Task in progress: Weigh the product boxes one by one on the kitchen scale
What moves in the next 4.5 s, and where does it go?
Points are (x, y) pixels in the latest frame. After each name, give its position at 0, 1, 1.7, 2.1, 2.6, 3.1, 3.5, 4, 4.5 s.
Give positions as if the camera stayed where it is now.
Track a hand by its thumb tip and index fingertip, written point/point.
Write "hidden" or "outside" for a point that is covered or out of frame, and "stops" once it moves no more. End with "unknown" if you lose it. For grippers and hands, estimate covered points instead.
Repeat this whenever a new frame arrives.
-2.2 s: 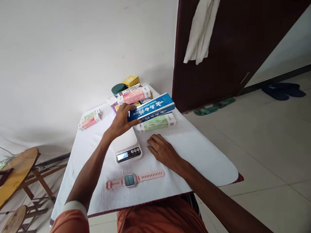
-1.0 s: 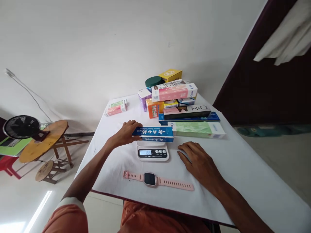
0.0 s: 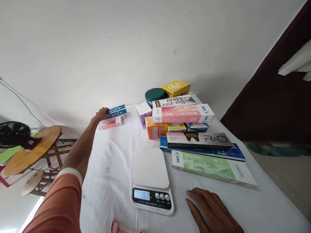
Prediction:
blue toothpaste box: (116, 111) (107, 121) stops
green and white toothpaste box: (212, 166) (212, 166) (212, 166) (214, 172) (223, 176) (158, 184) (142, 185) (138, 173) (109, 122)
left hand: (111, 116)/(110, 112) (179, 150)/(178, 140) (199, 178)/(196, 162) (196, 172)/(200, 163) (201, 175)/(207, 164) (143, 186)/(146, 169) (135, 187)/(136, 156) (128, 177)/(131, 162) (105, 127)/(105, 119)
right hand: (193, 205)/(183, 195) (189, 201)/(184, 201) (187, 201)/(182, 198) (187, 201)/(182, 198) (188, 199)/(182, 197) (188, 201)/(183, 200) (186, 200)/(183, 199) (187, 204)/(181, 199) (189, 203)/(182, 198)

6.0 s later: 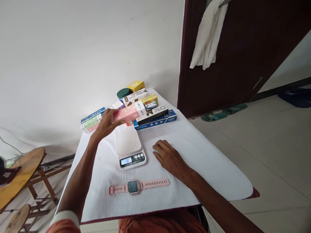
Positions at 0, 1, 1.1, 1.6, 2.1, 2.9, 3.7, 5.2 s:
pink and white toothpaste box: (128, 113) (126, 140) (127, 141) (101, 132) (98, 127) (97, 130) stops
black and silver R&O box: (153, 115) (153, 115) (153, 115) (153, 115) (153, 115) (156, 112) (128, 142) (97, 122)
left hand: (124, 120)/(120, 113) (124, 146)/(121, 135) (126, 146)/(123, 135) (101, 137)/(98, 132) (98, 131)/(96, 127) (151, 119)/(149, 114) (122, 150)/(121, 141) (99, 126)/(95, 119)
right hand: (156, 149)/(153, 152) (152, 143)/(155, 146) (153, 143)/(155, 146) (152, 142)/(155, 146) (153, 141)/(156, 145) (153, 140)/(154, 142) (153, 142)/(155, 146) (153, 141)/(156, 145)

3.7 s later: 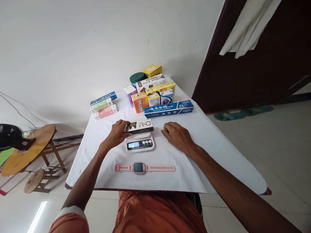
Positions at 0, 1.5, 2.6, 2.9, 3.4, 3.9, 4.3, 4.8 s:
black and silver R&O box: (138, 127) (107, 105) stops
long blue toothpaste box: (169, 109) (169, 109) (187, 107) (160, 105) (138, 125) (137, 125) (116, 115) (104, 100)
left hand: (130, 134)/(131, 125) (108, 109)/(105, 102) (170, 112)/(171, 104) (146, 115)/(144, 106) (127, 133)/(126, 126) (130, 133)/(129, 120) (110, 123)/(108, 115) (100, 104)/(99, 100)

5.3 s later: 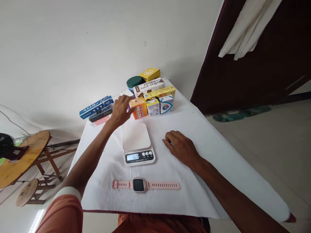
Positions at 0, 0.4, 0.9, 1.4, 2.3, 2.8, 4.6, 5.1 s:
orange soap pack: (138, 108) (140, 107) (135, 108) (133, 133) (133, 134) (97, 128) (94, 126) (94, 126)
small yellow and white box: (153, 107) (153, 107) (153, 107) (153, 107) (153, 107) (153, 107) (155, 104) (146, 105)
left hand: (133, 107)/(134, 98) (139, 111)/(137, 101) (135, 111)/(129, 102) (134, 139)/(132, 124) (135, 140)/(128, 119) (99, 131)/(89, 123) (158, 104)/(148, 95) (144, 106)/(140, 102)

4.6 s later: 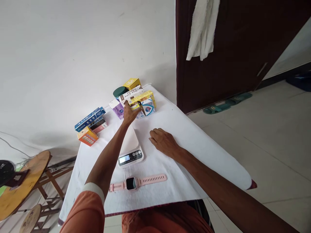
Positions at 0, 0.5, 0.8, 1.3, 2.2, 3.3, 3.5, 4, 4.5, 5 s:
small yellow and white box: (138, 109) (127, 111) (118, 133) (118, 136) (98, 126) (97, 130) stops
white and blue soap box: (148, 107) (148, 107) (148, 107) (148, 107) (148, 107) (148, 107) (148, 107) (148, 106) (122, 136) (122, 137)
left hand: (141, 109)/(132, 102) (127, 112)/(124, 110) (119, 133)/(117, 129) (122, 138)/(120, 130) (99, 122)/(97, 121) (120, 112)/(117, 106) (146, 109)/(143, 103) (146, 107)/(144, 102) (122, 134)/(118, 130) (123, 137)/(120, 128)

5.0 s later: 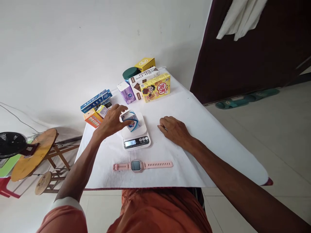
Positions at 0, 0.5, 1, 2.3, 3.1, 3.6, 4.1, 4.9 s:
white and blue soap box: (130, 121) (110, 104) (113, 106) stops
purple tissue pack: (126, 93) (126, 93) (126, 93) (117, 87) (127, 117) (127, 118) (97, 127) (93, 125)
left hand: (131, 121)/(129, 111) (109, 102)/(107, 99) (114, 103)/(111, 98) (121, 94)/(111, 75) (127, 119)/(111, 87) (133, 128)/(124, 103) (101, 128)/(85, 121) (103, 124)/(79, 123)

